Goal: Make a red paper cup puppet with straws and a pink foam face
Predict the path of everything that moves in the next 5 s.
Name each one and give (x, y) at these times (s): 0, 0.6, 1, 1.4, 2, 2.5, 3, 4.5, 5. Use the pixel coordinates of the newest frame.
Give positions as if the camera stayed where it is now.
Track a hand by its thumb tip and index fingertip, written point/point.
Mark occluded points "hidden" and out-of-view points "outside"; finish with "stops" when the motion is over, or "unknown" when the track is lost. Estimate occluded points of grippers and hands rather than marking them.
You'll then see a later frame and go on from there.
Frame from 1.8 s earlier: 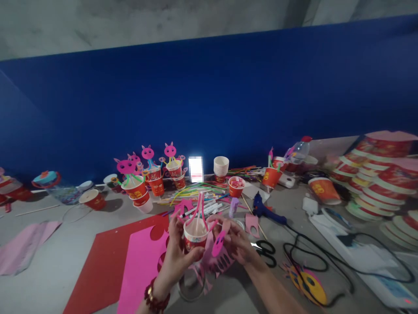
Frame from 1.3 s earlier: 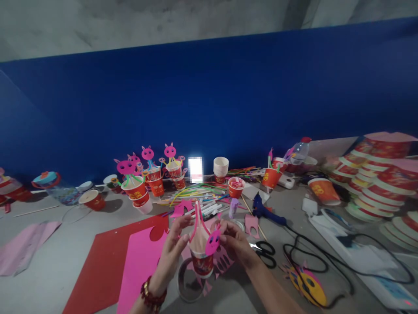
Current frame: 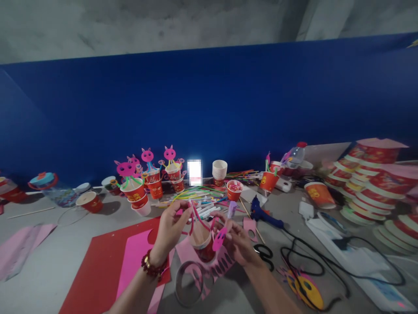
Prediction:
red paper cup with pink straws: (204, 246) (200, 254) (198, 245) (200, 244) (206, 257) (205, 257) (206, 249) (200, 264) (199, 255)
pink foam face: (219, 239) (224, 197) (207, 199) (200, 192) (199, 194) (200, 193) (201, 193) (202, 198) (209, 187)
left hand: (192, 207)/(192, 207) (203, 210)/(206, 211) (200, 206)/(201, 208) (201, 203)/(204, 204) (201, 202)/(206, 198) (204, 202)/(207, 200) (205, 206)/(208, 200) (208, 210)/(205, 212) (205, 207)/(202, 213)
right hand: (225, 236)/(227, 236) (232, 202)/(235, 203) (209, 194)/(212, 194) (204, 198)/(210, 193) (204, 200)/(211, 194) (205, 198)/(210, 192) (206, 198)/(212, 192) (207, 200)/(212, 197) (213, 190)/(219, 193)

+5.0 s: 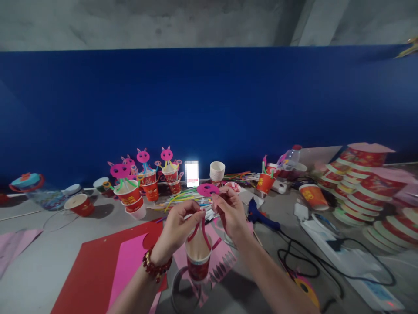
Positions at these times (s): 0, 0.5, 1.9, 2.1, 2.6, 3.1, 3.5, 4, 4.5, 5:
red paper cup with pink straws: (199, 263) (197, 252) (205, 284) (208, 279) (204, 282) (194, 257) (196, 261) (197, 264) (201, 286) (201, 299)
pink foam face: (208, 190) (211, 188) (203, 222) (211, 218) (211, 227) (205, 242) (205, 247) (206, 253) (207, 240) (212, 224)
left hand: (204, 210)/(201, 217) (203, 207)/(205, 214) (199, 224)/(193, 221) (203, 232)/(202, 230) (200, 233)/(205, 231) (190, 236)/(196, 227) (194, 239)/(198, 231) (194, 245)/(203, 236) (199, 244)/(205, 233) (207, 242)/(209, 237)
right hand: (213, 194)/(219, 196) (217, 191)/(221, 193) (209, 224)/(212, 226) (216, 220)/(218, 222) (221, 230)/(221, 230) (220, 245)/(212, 245) (219, 246)/(214, 247) (219, 249)/(215, 252) (218, 238)/(217, 236) (219, 220)/(223, 213)

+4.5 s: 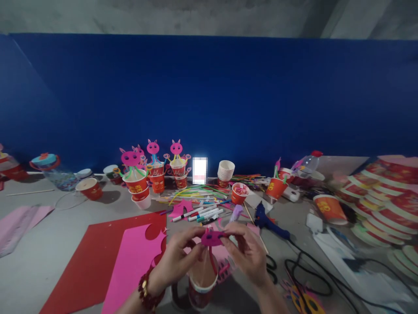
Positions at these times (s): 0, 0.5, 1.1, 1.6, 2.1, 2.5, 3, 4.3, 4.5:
red paper cup with pink straws: (203, 284) (203, 297) (204, 301) (205, 301) (205, 301) (205, 301) (204, 285) (207, 282) (208, 288)
pink foam face: (213, 238) (219, 223) (211, 225) (210, 226) (210, 225) (216, 222) (212, 248) (213, 248) (214, 242)
left hand: (204, 241)/(210, 231) (212, 240)/(214, 235) (211, 236)/(215, 230) (211, 237)/(214, 229) (210, 237)/(214, 230) (210, 236)/(214, 233) (205, 237)/(209, 231) (208, 251)/(218, 246) (209, 250)/(217, 243)
right hand: (224, 237)/(224, 235) (227, 220)/(231, 213) (219, 224)/(221, 218) (218, 226)/(219, 224) (217, 226)/(218, 226) (223, 221)/(225, 221) (222, 244)/(222, 241) (226, 242)/(225, 241) (225, 238)/(226, 237)

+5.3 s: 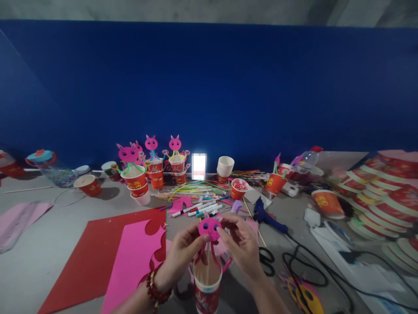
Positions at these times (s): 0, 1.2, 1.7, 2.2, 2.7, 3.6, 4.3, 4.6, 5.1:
red paper cup with pink straws: (207, 290) (206, 295) (206, 266) (210, 240) (203, 231) (202, 233) (206, 238) (207, 240) (206, 233)
pink foam face: (210, 229) (214, 229) (211, 214) (214, 199) stops
left hand: (211, 233)/(214, 228) (213, 238)/(215, 238) (213, 224)/(216, 225) (218, 209)/(221, 209) (214, 204)/(216, 206) (211, 202)/(214, 204) (217, 205)/(219, 202) (218, 205)/(218, 204) (216, 204)/(219, 201)
right hand: (220, 228)/(220, 221) (210, 224)/(211, 228) (205, 213)/(213, 216) (208, 196)/(218, 205) (208, 192)/(215, 201) (205, 196)/(213, 200) (210, 192)/(216, 200) stops

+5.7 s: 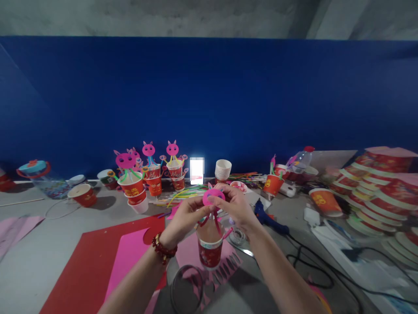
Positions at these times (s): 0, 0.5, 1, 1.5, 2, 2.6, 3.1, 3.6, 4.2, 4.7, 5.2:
red paper cup with pink straws: (210, 249) (210, 245) (209, 239) (209, 240) (208, 241) (208, 243) (208, 233) (208, 221) (210, 216) stops
pink foam face: (214, 198) (213, 195) (211, 195) (211, 197) (212, 197) (211, 195) (211, 192) (222, 184) (227, 185) (229, 186) (217, 182)
left hand: (218, 204)/(220, 205) (216, 204)/(218, 201) (217, 204)/(216, 203) (216, 205)/(217, 203) (217, 207)/(218, 204) (215, 203)/(217, 199) (211, 199)/(214, 196) (210, 226)/(214, 192) (218, 226)/(217, 193) (220, 226)/(218, 198) (221, 224)/(219, 197)
right hand: (209, 196)/(213, 200) (211, 194)/(212, 195) (209, 193)/(208, 193) (209, 192)/(208, 196) (208, 195)/(210, 197) (208, 195)/(209, 194) (211, 194)/(212, 192) (222, 182)/(221, 182) (218, 185)/(219, 189) (222, 182)/(220, 191) unknown

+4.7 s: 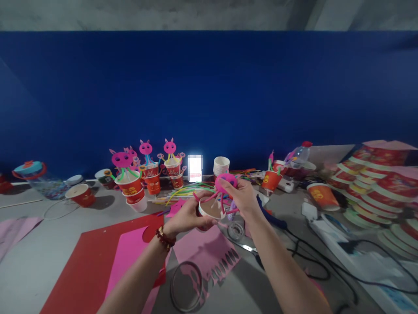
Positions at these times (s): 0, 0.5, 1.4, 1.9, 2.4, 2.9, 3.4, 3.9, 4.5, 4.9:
red paper cup with pink straws: (209, 214) (209, 212) (194, 210) (170, 226) (166, 223) (161, 222) stops
pink foam face: (226, 183) (215, 179) (198, 173) (178, 190) (170, 199) (164, 196) stops
large thin tape roll: (186, 285) (186, 285) (186, 285) (186, 285) (186, 285) (186, 286) (188, 262) (177, 256) (144, 266) (143, 268)
bright pink foam sheet: (128, 259) (128, 259) (128, 259) (128, 259) (128, 259) (110, 307) (117, 291) (120, 284) (124, 274) (124, 274)
light pink sheet with cut-outs: (204, 252) (204, 252) (204, 252) (204, 252) (204, 252) (204, 252) (204, 252) (204, 303) (204, 293) (213, 306)
left hand: (218, 223)/(216, 195) (219, 221)/(217, 194) (197, 204)/(197, 190) (174, 211)/(170, 200) (163, 210)/(158, 201) (142, 276)/(144, 247) (144, 262)/(149, 247) (158, 268)/(162, 241) (136, 282)/(147, 269) outside/(201, 271)

